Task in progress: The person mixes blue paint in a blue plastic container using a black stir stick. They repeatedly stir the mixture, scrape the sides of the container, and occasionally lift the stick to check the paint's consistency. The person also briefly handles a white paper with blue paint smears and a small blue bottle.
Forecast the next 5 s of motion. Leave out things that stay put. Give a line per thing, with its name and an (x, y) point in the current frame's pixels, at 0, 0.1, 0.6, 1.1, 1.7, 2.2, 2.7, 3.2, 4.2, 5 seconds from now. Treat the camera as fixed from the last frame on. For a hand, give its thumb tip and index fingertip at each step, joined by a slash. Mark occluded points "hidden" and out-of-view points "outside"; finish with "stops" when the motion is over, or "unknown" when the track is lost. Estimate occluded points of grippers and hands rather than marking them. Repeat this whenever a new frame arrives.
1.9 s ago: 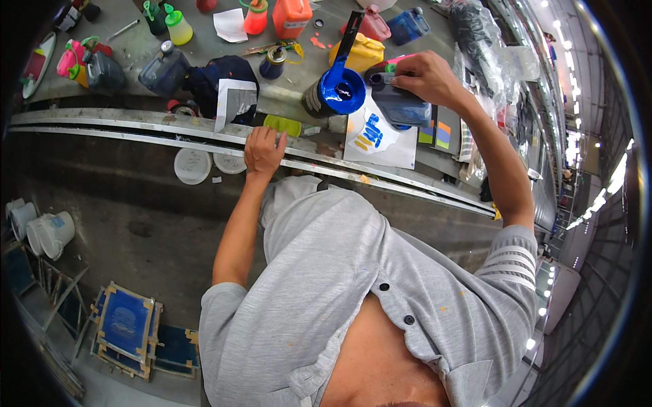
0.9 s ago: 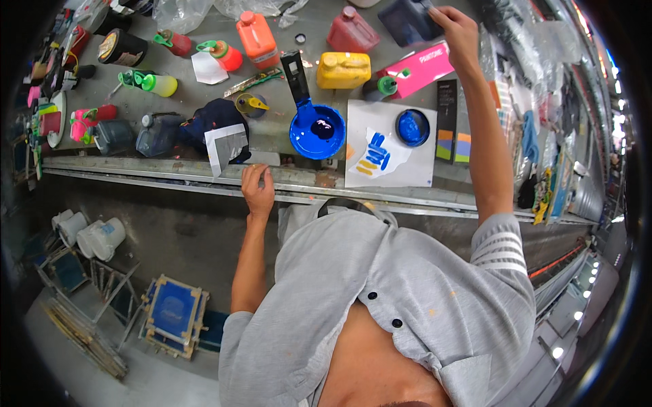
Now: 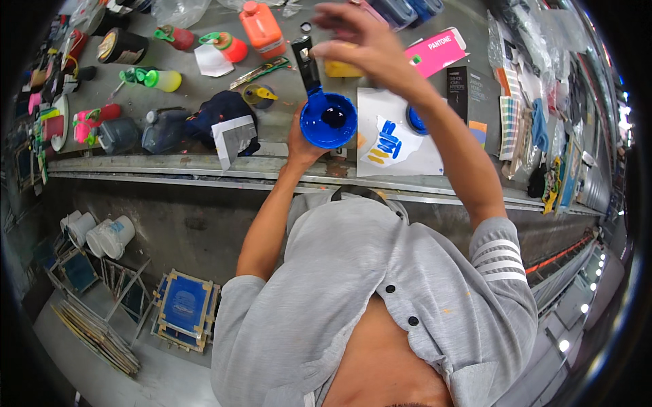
black stir stick: (310, 74) (307, 80) (316, 135) (320, 128) (317, 143) (330, 135) (332, 127) (353, 116) (320, 144) (327, 146)
left hand: (340, 144)/(311, 103) (340, 140)/(311, 100) (345, 134)/(319, 95) (345, 136)/(320, 96) (345, 137)/(322, 96) (349, 135)/(325, 94) (349, 137)/(326, 95) (350, 140)/(329, 96) stops
right hand: (318, 39)/(317, 23) (282, 57)/(283, 56) (342, 76)/(347, 104) (374, 70)/(374, 102) (360, 88)/(362, 113) (387, 81)/(385, 113) (391, 80)/(388, 110) (416, 71)/(414, 105) (380, 89)/(382, 122) (391, 99)/(393, 125)

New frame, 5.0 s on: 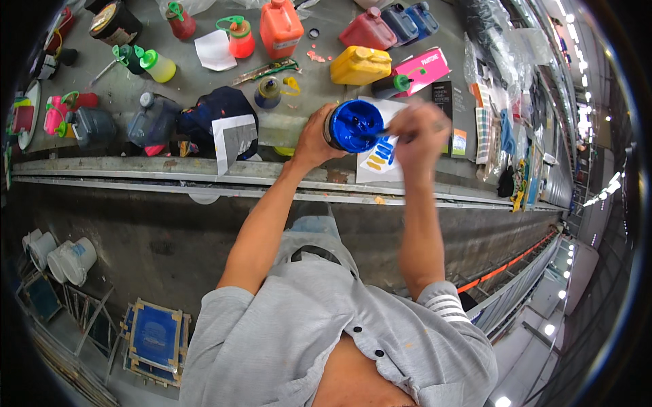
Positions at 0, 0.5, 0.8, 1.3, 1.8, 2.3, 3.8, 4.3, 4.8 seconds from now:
round container of blue paint: (354, 126) (355, 129) (353, 128) (354, 132) (357, 132) (356, 131) (351, 128) (340, 131) (349, 133)
black stir stick: (389, 132) (386, 135) (387, 132) (392, 135) (392, 134) (395, 138) (399, 112) (371, 119) (393, 128)
right hand: (418, 101)/(418, 124) (402, 102)/(399, 131) (413, 96)/(404, 119) (411, 99)/(407, 124) (400, 102)/(402, 124) (413, 105)/(408, 128) (422, 90)/(428, 108) (353, 107)/(368, 118) (426, 97)/(432, 122)

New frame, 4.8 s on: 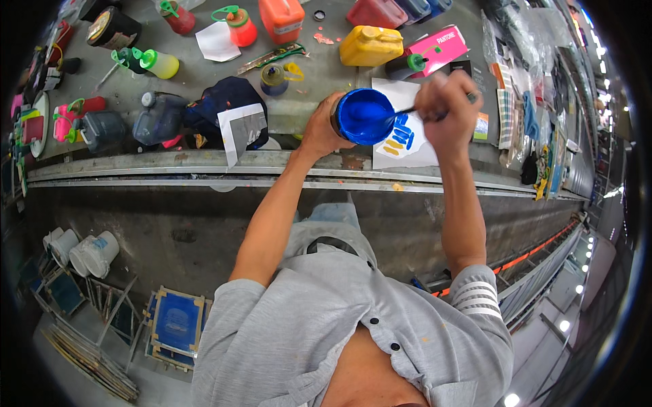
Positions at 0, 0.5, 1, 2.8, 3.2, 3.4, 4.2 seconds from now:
black stir stick: (404, 111) (398, 95) (394, 115) (382, 102) (381, 105) (393, 87) (404, 103)
right hand: (439, 76)/(447, 103) (392, 63)/(403, 83) (374, 128)/(383, 123) (386, 77)/(396, 92) (379, 89)/(389, 96) (396, 64)/(405, 83) (435, 72)/(442, 94)

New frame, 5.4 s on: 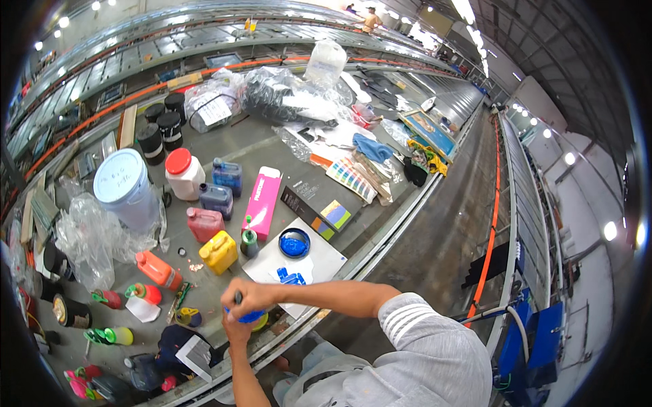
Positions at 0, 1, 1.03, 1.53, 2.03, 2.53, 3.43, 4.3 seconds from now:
round container of blue paint: (250, 312) (256, 295) (255, 296) (261, 307) (249, 295) (249, 296) (255, 299) (242, 297)
black stir stick: (239, 300) (228, 278) (227, 283) (233, 307) (228, 289) (240, 301) (244, 302) (237, 312)
left hand: (259, 316)/(233, 298) (263, 317)/(235, 290) (262, 317)/(235, 290) (263, 321)/(239, 293) (271, 308)/(224, 299) stops
right hand: (217, 302)/(233, 298) (220, 273)/(232, 276) (218, 282)/(231, 284) (235, 328)/(242, 310) (213, 287)/(229, 285) (228, 296)/(242, 294) (230, 294)/(246, 296) (228, 321)/(239, 310)

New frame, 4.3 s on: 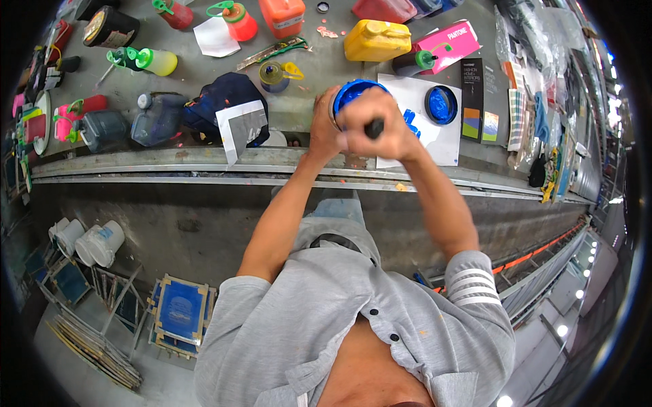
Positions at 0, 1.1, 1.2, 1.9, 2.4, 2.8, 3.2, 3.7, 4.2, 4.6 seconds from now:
round container of blue paint: (354, 102) (365, 113) (361, 117) (358, 106) (357, 110) (360, 112) (368, 102) (360, 109) stops
black stir stick: (373, 126) (390, 96) (385, 95) (384, 132) (390, 101) (393, 108) (362, 127) (387, 94) (389, 118) (406, 95)
left hand: (364, 134)/(341, 89) (361, 139)/(351, 89) (359, 140)/(351, 90) (361, 131)/(339, 89) (358, 135)/(345, 89) (357, 136)/(344, 90) (348, 138)/(346, 95) (365, 137)/(337, 88) (361, 132)/(344, 86) (359, 132)/(344, 87)
right hand: (352, 126)/(377, 125) (394, 64)/(402, 77) (364, 85)/(379, 92) (366, 146)/(380, 136) (377, 88)/(395, 101) (396, 83)/(403, 100) (340, 147)/(365, 129) (376, 87)/(391, 96) (382, 106)/(393, 116) (424, 62)/(432, 81)

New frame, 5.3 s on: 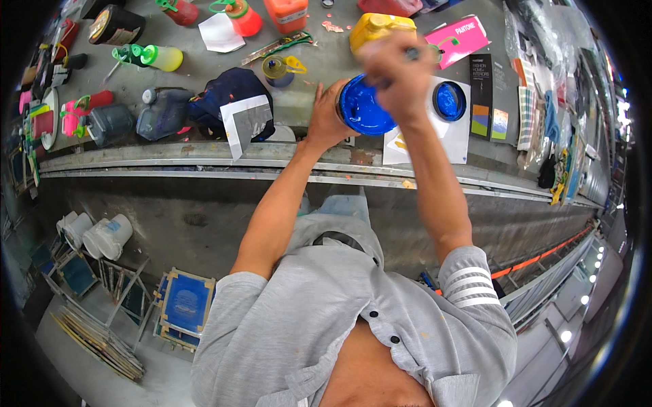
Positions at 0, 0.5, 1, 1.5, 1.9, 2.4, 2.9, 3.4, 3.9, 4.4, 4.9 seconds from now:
round container of blue paint: (366, 106) (369, 101) (363, 101) (370, 106) (365, 105) (378, 100) (376, 104) (372, 109) (364, 110) (373, 114) (373, 97)
black stir stick: (384, 81) (400, 78) (385, 97) (400, 81) (389, 82) (420, 74) (407, 89) (395, 102) (391, 105) (399, 83) (413, 78)
right hand: (374, 62)/(387, 70) (443, 46)/(446, 72) (368, 89)/(388, 98) (421, 43)/(433, 65) (369, 57)/(381, 69) (475, 45)/(477, 69) (421, 79)/(434, 79) (408, 77)/(422, 98) (370, 97)/(379, 107) (400, 63)/(405, 72) (458, 62)/(464, 78)

